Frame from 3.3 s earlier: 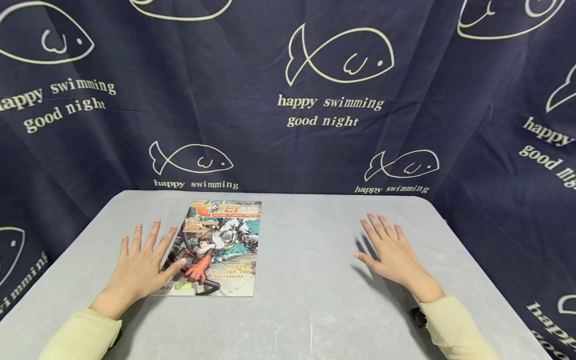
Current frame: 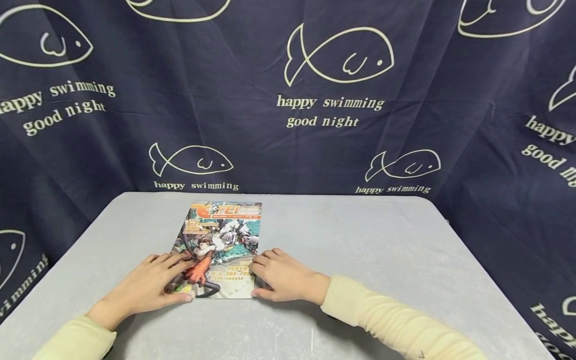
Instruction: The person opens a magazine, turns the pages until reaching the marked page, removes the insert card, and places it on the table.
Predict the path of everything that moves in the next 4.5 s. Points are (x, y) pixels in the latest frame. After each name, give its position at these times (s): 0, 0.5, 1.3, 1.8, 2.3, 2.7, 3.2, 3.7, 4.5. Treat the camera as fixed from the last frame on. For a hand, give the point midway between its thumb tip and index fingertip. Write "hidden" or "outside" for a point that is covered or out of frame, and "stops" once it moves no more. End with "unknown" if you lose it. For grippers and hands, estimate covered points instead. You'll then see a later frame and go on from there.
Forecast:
left hand: (197, 280) (196, 281) (196, 281) (197, 281) (196, 280) (197, 283) (199, 286) (197, 281) (189, 268)
right hand: (256, 283) (256, 290) (255, 290) (255, 289) (256, 286) (255, 280) (253, 275) (253, 269) (251, 253)

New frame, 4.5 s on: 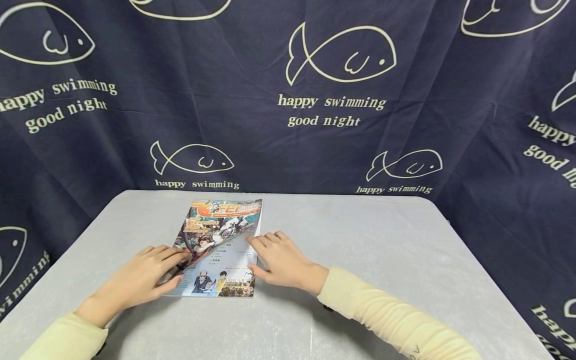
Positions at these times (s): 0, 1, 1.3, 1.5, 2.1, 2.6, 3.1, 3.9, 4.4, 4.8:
colorful illustrated magazine: (216, 246) (214, 246) (212, 246) (210, 245) (203, 243) (199, 242) (197, 243) (191, 242) (186, 242) (184, 242)
left hand: (190, 266) (176, 249) (173, 248) (171, 247) (167, 248) (166, 250) (168, 251) (165, 252) (160, 254) (158, 253)
right hand: (252, 252) (250, 278) (251, 281) (251, 282) (250, 285) (250, 287) (251, 289) stops

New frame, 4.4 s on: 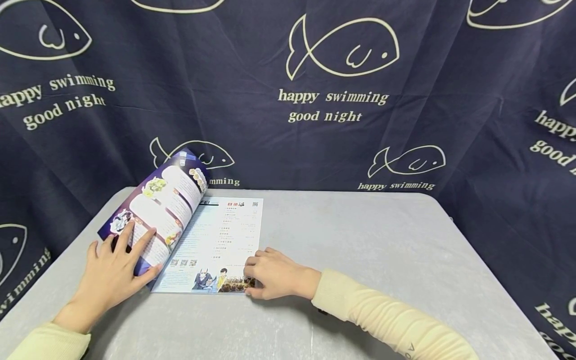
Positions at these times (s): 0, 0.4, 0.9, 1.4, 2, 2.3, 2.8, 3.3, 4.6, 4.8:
colorful illustrated magazine: (186, 240) (184, 239) (175, 242) stops
left hand: (160, 251) (158, 251) (159, 257) (163, 262) (175, 264) (183, 268) (191, 275) (191, 275) (194, 278) (196, 279)
right hand: (253, 288) (254, 288) (256, 285) (257, 282) (256, 282) (256, 282) (254, 279) (255, 281) (250, 269) (250, 268)

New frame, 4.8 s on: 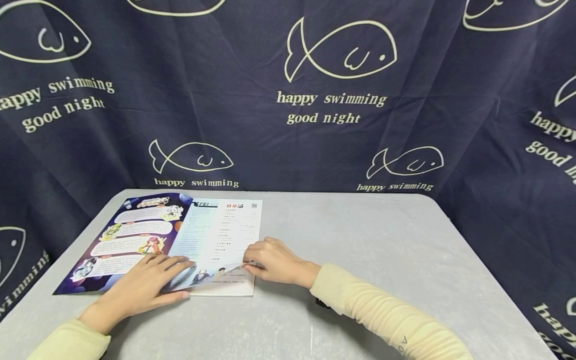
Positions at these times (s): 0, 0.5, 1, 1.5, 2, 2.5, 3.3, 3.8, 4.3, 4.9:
left hand: (196, 280) (194, 274) (190, 267) (185, 255) (181, 250) (180, 251) (182, 254) (181, 260) (180, 255) (177, 256)
right hand: (250, 269) (250, 265) (250, 253) (251, 255) (251, 266) (250, 273) (249, 278) stops

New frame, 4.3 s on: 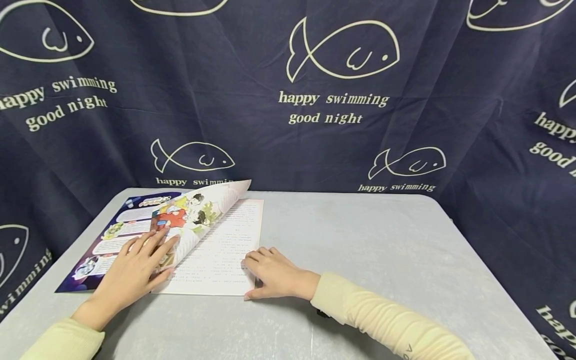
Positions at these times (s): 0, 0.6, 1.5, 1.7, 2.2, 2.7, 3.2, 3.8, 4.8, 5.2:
left hand: (180, 255) (178, 256) (175, 260) (176, 260) (170, 264) (172, 265) (179, 269) (185, 278) stops
right hand: (247, 284) (248, 282) (248, 282) (249, 281) (251, 278) (252, 275) (253, 272) (252, 266) (250, 258) (250, 256)

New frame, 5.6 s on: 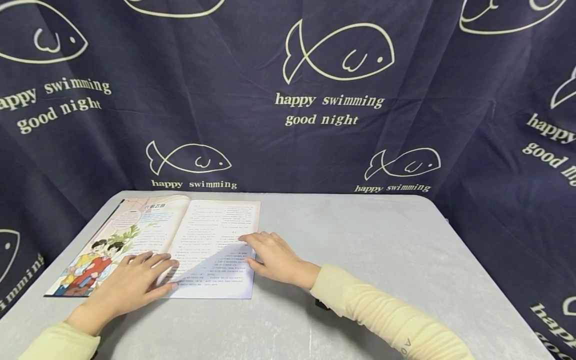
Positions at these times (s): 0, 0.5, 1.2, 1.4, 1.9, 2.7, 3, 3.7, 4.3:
left hand: (181, 277) (179, 272) (171, 261) (166, 258) (166, 253) (171, 259) (169, 262) stops
right hand: (247, 250) (249, 251) (246, 264) (245, 268) (244, 276) (245, 283) stops

